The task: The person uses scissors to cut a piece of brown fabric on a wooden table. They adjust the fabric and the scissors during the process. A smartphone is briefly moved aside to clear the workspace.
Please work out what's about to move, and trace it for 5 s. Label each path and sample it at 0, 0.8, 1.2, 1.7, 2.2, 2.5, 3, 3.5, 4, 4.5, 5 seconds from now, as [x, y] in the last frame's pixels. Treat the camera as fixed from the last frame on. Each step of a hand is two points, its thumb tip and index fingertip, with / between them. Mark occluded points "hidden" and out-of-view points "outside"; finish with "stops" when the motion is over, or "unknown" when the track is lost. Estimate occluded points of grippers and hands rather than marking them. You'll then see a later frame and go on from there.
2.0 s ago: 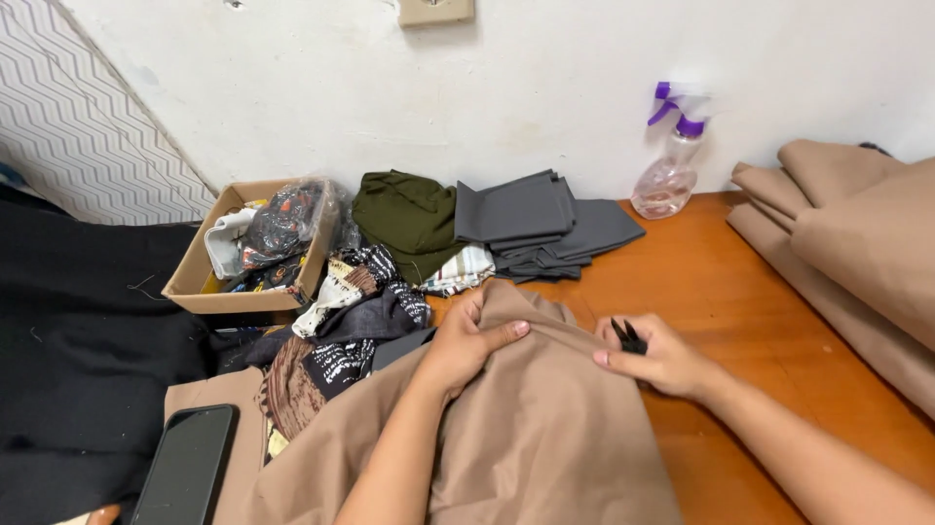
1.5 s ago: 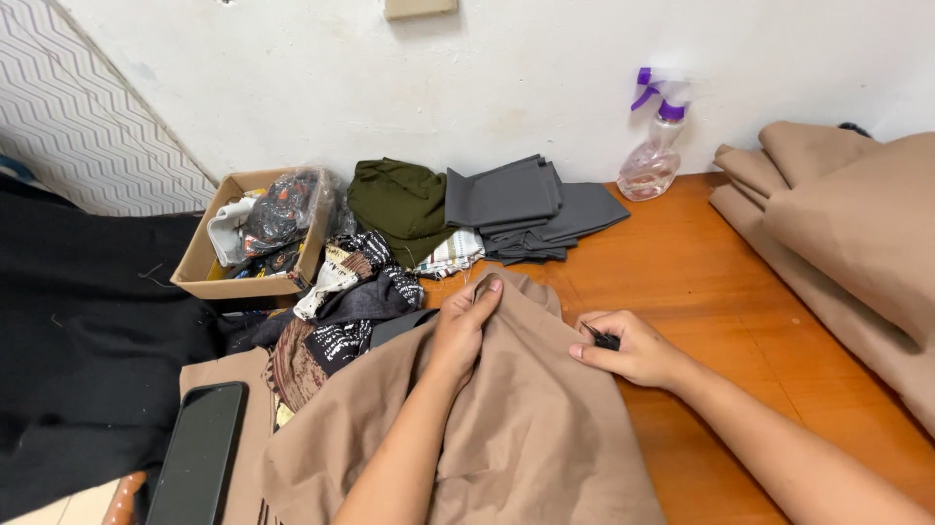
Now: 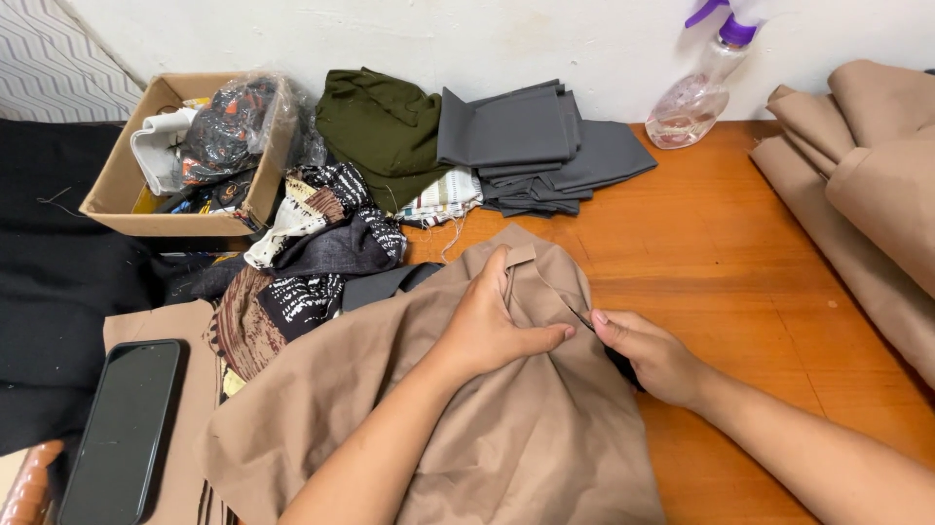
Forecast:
black thread snips: [611, 349] [608, 345] [602, 340] [600, 336] [601, 336] [601, 336] [600, 331] stops
left hand: [562, 338]/[527, 276] [566, 332]/[536, 261] [563, 332]/[534, 263] [562, 331]/[533, 263] [572, 337]/[544, 272] [566, 331]/[539, 266] [552, 317]/[526, 261] [565, 328]/[538, 266] stops

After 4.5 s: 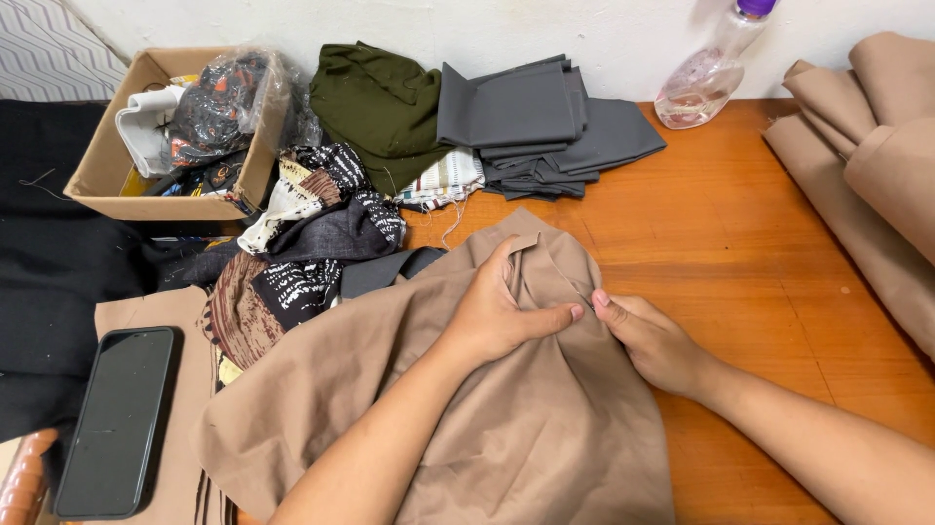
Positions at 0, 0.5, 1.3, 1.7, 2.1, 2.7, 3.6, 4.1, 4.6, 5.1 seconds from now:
left hand: [578, 322]/[546, 254] [578, 320]/[548, 258] [577, 316]/[547, 261] [581, 320]/[553, 262] [567, 308]/[548, 260] [578, 309]/[548, 255] stops
right hand: [602, 291]/[583, 338] [594, 286]/[573, 341] [594, 290]/[573, 346] [592, 287]/[572, 347] [591, 284]/[573, 346] [590, 279]/[574, 331] [586, 275]/[569, 331] [586, 273]/[565, 334] [585, 269]/[562, 331] [591, 275]/[569, 327]

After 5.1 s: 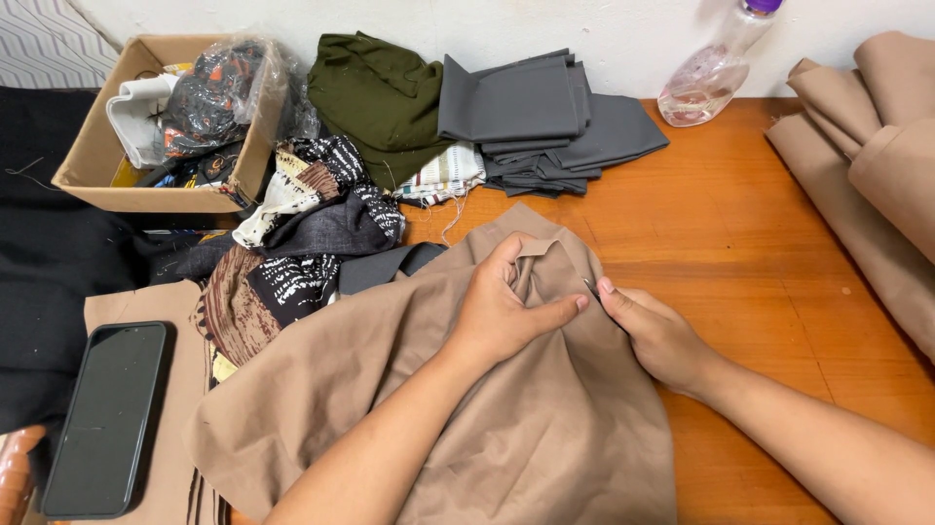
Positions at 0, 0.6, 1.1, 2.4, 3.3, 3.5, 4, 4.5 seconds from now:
black thread snips: [603, 306] [603, 305] [602, 303] [604, 302] [603, 299] [602, 299] [601, 298] [638, 302]
right hand: [596, 273]/[573, 326] [590, 266]/[565, 329] [592, 269]/[565, 326] [588, 263]/[565, 324] [594, 268]/[564, 324] [592, 265]/[560, 322] [594, 262]/[567, 321] [643, 258]/[599, 280]

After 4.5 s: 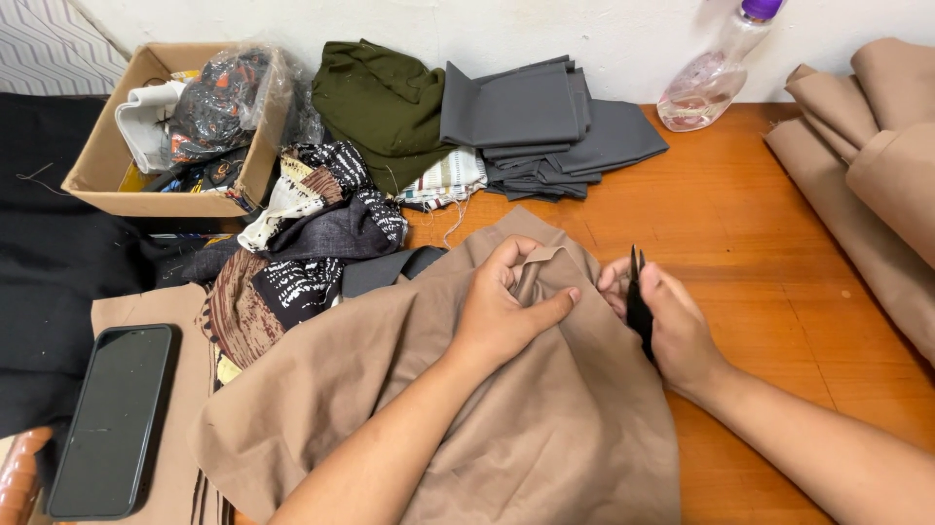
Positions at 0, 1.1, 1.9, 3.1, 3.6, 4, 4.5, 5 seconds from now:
black thread snips: [638, 306] [658, 293] [650, 297] [629, 314] [628, 317] [621, 312] stops
left hand: [572, 298]/[552, 263] [559, 278]/[558, 305] [557, 266]/[561, 260] [594, 304]/[566, 282] [594, 308]/[564, 281] stops
right hand: [642, 263]/[599, 285] [644, 247]/[618, 271] [603, 307]/[607, 302] [614, 287]/[579, 291] [614, 283]/[592, 319] stops

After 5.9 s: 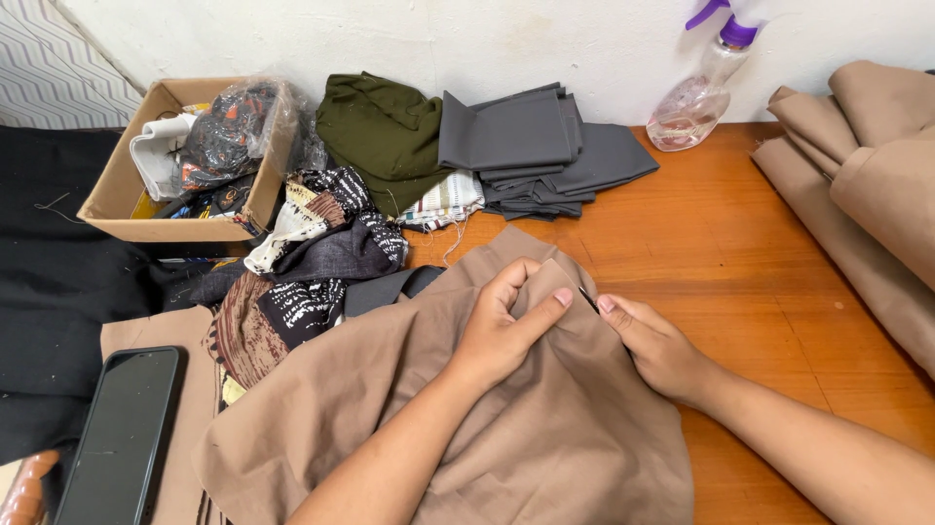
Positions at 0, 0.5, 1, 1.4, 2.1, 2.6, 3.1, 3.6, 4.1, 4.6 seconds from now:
black thread snips: [602, 315] [614, 326] [615, 330] [614, 329] [603, 313] [606, 315] [603, 312] [602, 312] [614, 326] [614, 326]
left hand: [570, 293]/[557, 289] [573, 304]/[558, 279] [573, 309]/[552, 281] [574, 309]/[556, 282] [575, 310]/[554, 280] [576, 309]/[554, 281] [576, 309]/[554, 280] [575, 308]/[553, 279] [577, 311]/[555, 278] [587, 317]/[564, 281]
right hand: [594, 289]/[572, 332] [592, 292]/[556, 313] [594, 298]/[563, 291] [594, 300]/[557, 304] [590, 298]/[552, 315] [587, 296]/[549, 313] [589, 301]/[553, 306] [591, 296]/[549, 308] [592, 298]/[555, 297] [606, 295]/[564, 300]

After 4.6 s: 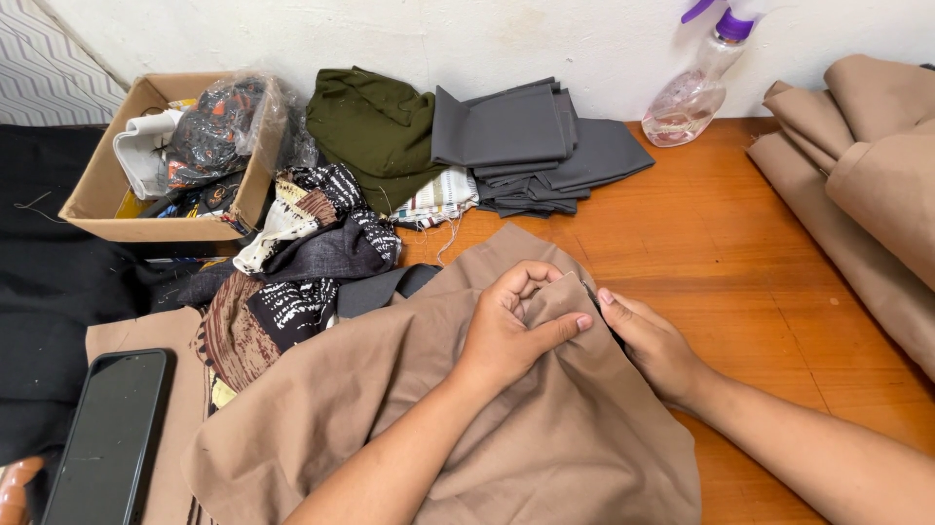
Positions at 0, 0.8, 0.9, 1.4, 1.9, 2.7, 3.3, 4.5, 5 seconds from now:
black thread snips: [612, 327] [608, 322] [606, 320] [616, 325] [602, 310] [597, 307] [608, 331] [596, 312] [590, 302]
left hand: [585, 318]/[562, 282] [585, 318]/[564, 284] [585, 320]/[564, 283] [569, 301]/[562, 282] [574, 306]/[564, 278] [572, 300]/[564, 277] stops
right hand: [604, 296]/[561, 300] [600, 298]/[556, 306] [599, 291]/[554, 304] [601, 295]/[565, 300] [590, 294]/[560, 296] [591, 287]/[548, 305] [594, 295]/[552, 310] [595, 287]/[551, 313] [586, 281]/[543, 312]

